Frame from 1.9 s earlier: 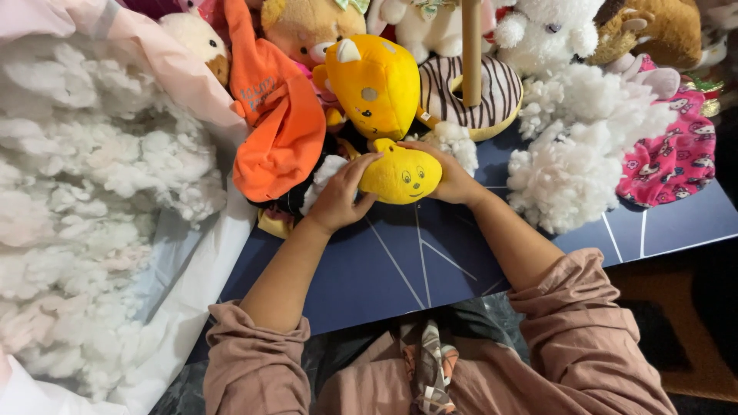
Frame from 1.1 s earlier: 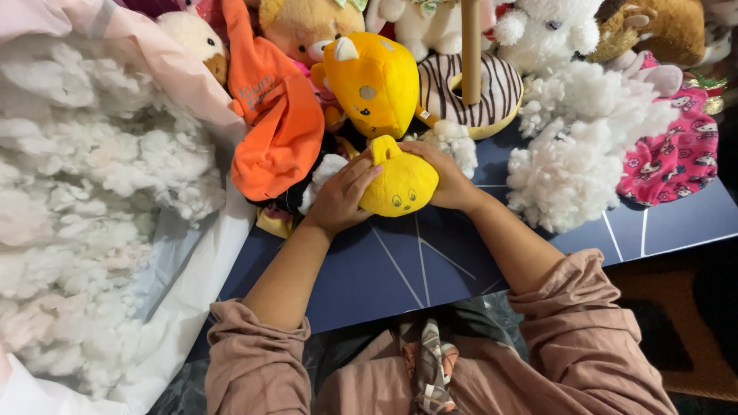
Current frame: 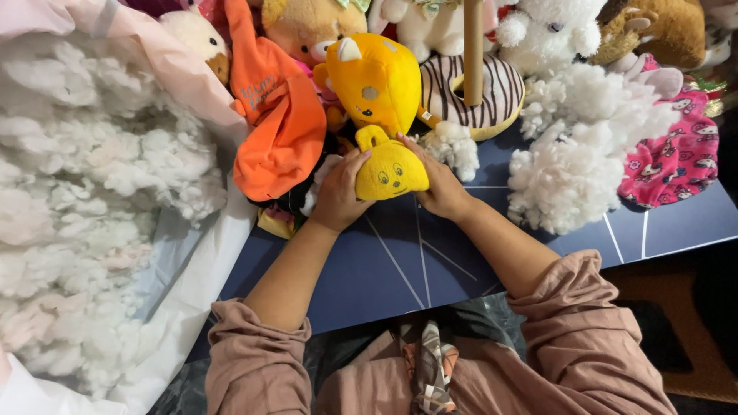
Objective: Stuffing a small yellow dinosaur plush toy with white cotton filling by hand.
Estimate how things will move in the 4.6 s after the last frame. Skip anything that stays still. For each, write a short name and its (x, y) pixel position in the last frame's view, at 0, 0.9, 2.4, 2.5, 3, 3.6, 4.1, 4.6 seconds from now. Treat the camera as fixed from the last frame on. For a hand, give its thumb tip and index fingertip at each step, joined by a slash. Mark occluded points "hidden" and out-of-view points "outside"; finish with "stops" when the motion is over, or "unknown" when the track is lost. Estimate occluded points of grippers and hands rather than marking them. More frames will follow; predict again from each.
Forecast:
small yellow plush toy: (391, 168) (388, 164) (395, 169) (394, 170) (395, 166) (388, 190) stops
left hand: (381, 185)/(367, 148) (381, 177)/(355, 143) (350, 152)/(354, 143) (365, 166)/(361, 148) (389, 194)/(363, 135) (390, 202)/(381, 158) (402, 212)/(393, 171) (399, 202)/(387, 165)
right hand: (408, 175)/(407, 139) (417, 176)/(411, 130) (411, 169)/(410, 141) (412, 165)/(409, 143) (404, 185)/(413, 129) (396, 216)/(398, 154) (392, 223)/(390, 183) (387, 214)/(393, 182)

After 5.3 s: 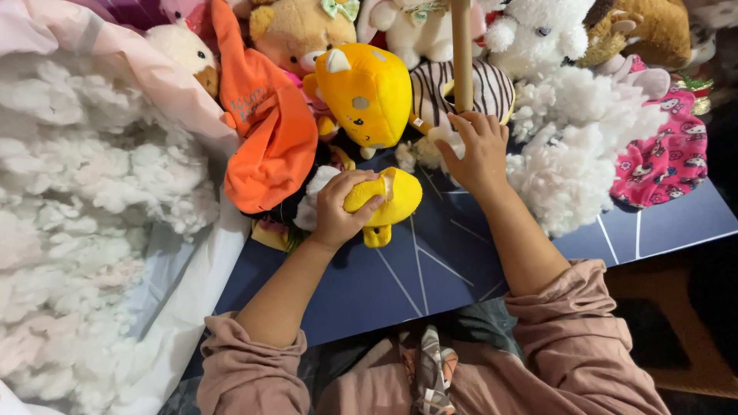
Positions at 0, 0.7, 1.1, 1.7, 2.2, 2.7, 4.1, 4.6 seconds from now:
small yellow plush toy: (385, 199) (385, 199) (386, 200) (393, 216) (375, 205) stops
small clump of white cotton: (441, 148) (399, 159) (407, 158) stops
tuft of white cotton: hidden hidden (433, 152) (427, 181) (390, 191) (400, 190) (377, 190) (387, 192)
left hand: (383, 195)/(374, 177) (387, 199)/(377, 173) (388, 201)/(377, 175) (395, 215)/(388, 184) (387, 207)/(370, 173) (375, 189)/(377, 179) (364, 181)/(366, 184) (376, 186)/(376, 188)
right hand: (440, 140)/(449, 118) (411, 163)/(404, 156) (432, 153)/(433, 146) (426, 168)/(420, 173) (389, 214)/(393, 195) (399, 188)/(389, 174) (377, 220)/(377, 196) (378, 218)/(389, 186)

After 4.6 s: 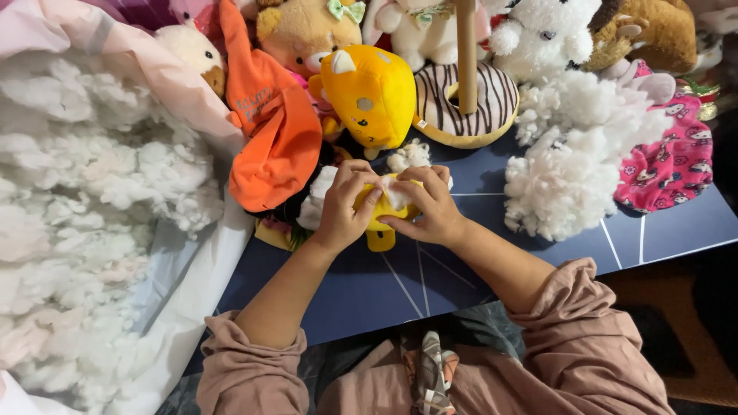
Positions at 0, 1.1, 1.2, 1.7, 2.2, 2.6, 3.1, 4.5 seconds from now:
left hand: (379, 186)/(380, 188) (390, 200)/(384, 174) (390, 200)/(383, 174) (380, 195)/(390, 181) (379, 192)/(378, 162) (378, 196)/(379, 166) (383, 194)/(384, 189) (381, 208)/(373, 162)
right hand: (381, 218)/(392, 186) (399, 205)/(398, 182) (400, 196)/(398, 184) (384, 218)/(384, 192) (388, 211)/(394, 190) (388, 218)/(387, 205) (394, 191)/(398, 185) (392, 198)/(391, 180)

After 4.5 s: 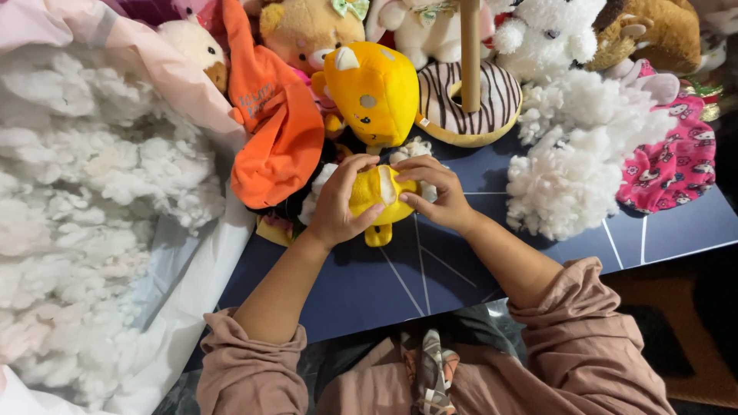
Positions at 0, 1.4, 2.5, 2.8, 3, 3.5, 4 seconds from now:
left hand: (383, 206)/(376, 160) (394, 216)/(386, 174) (395, 212)/(387, 166) (390, 207)/(378, 162) (389, 208)/(378, 164) (389, 206)/(369, 157) (391, 204)/(380, 181)
right hand: (395, 196)/(393, 179) (380, 227)/(380, 203) (379, 221)/(386, 196) (386, 219)/(396, 205) (384, 216)/(385, 195) (393, 215)/(404, 165) (385, 215)/(385, 154)

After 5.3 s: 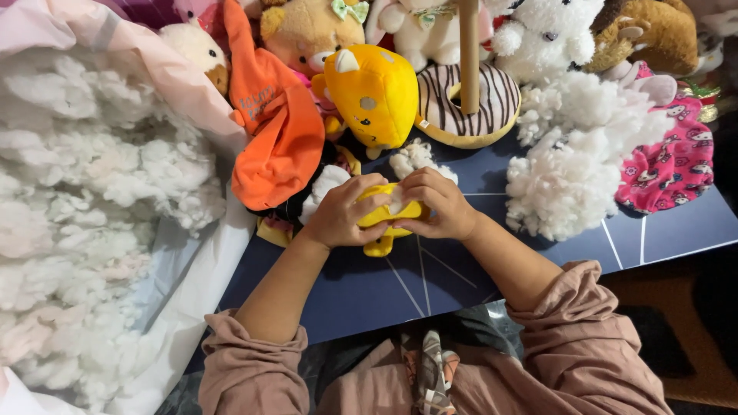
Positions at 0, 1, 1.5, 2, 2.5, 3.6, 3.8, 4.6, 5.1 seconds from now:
small yellow plush toy: (387, 212) (386, 216) (385, 213) (386, 213) (388, 206) (386, 198) (387, 209) (393, 191) (395, 201)
left hand: (389, 221)/(394, 201) (391, 219)/(385, 214) (390, 217)/(388, 211) (396, 214)/(392, 212) (396, 213)/(391, 184) (387, 195)/(378, 155) (391, 198)/(381, 178) (371, 180)/(379, 155) (394, 202)/(391, 180)
right hand: (390, 224)/(399, 200) (390, 222)/(409, 212) (388, 220)/(397, 210) (388, 228)/(394, 216) (394, 208)/(393, 174) (397, 207)/(397, 159) (394, 214)/(384, 178) (420, 157)/(409, 154) (393, 200)/(389, 164)

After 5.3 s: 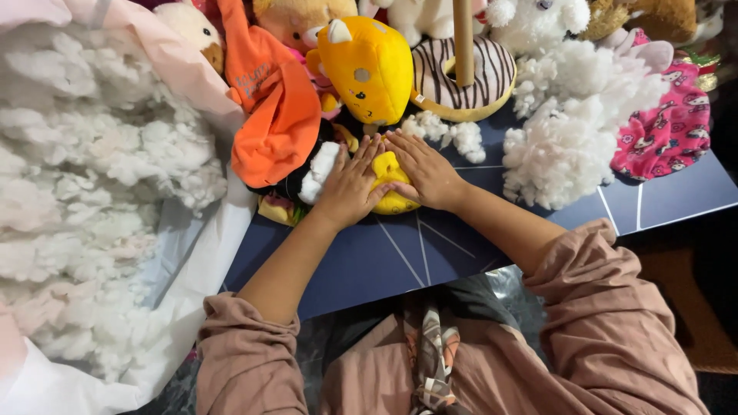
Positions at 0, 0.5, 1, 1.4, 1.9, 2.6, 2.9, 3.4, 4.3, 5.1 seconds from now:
small yellow plush toy: (392, 183) (389, 175) (392, 169) (391, 172) (386, 167) (391, 170) (396, 183) (397, 184) (391, 170) (386, 173)
left hand: (392, 188)/(385, 145) (335, 146)/(342, 116) (338, 150)/(368, 121) (340, 151)/(370, 123) (318, 148)/(358, 116) (367, 154)/(353, 125) (392, 168)/(377, 141) (378, 175)/(353, 137) (387, 172)/(385, 163) (389, 167)/(387, 166)
right hand: (386, 188)/(383, 145) (418, 138)/(392, 121) (439, 135)/(394, 128) (432, 136)/(397, 130) (393, 216)/(383, 144) (397, 180)/(415, 112) (405, 171)/(404, 132) (418, 171)/(397, 146) (401, 176)/(403, 165) (405, 166)/(404, 158)

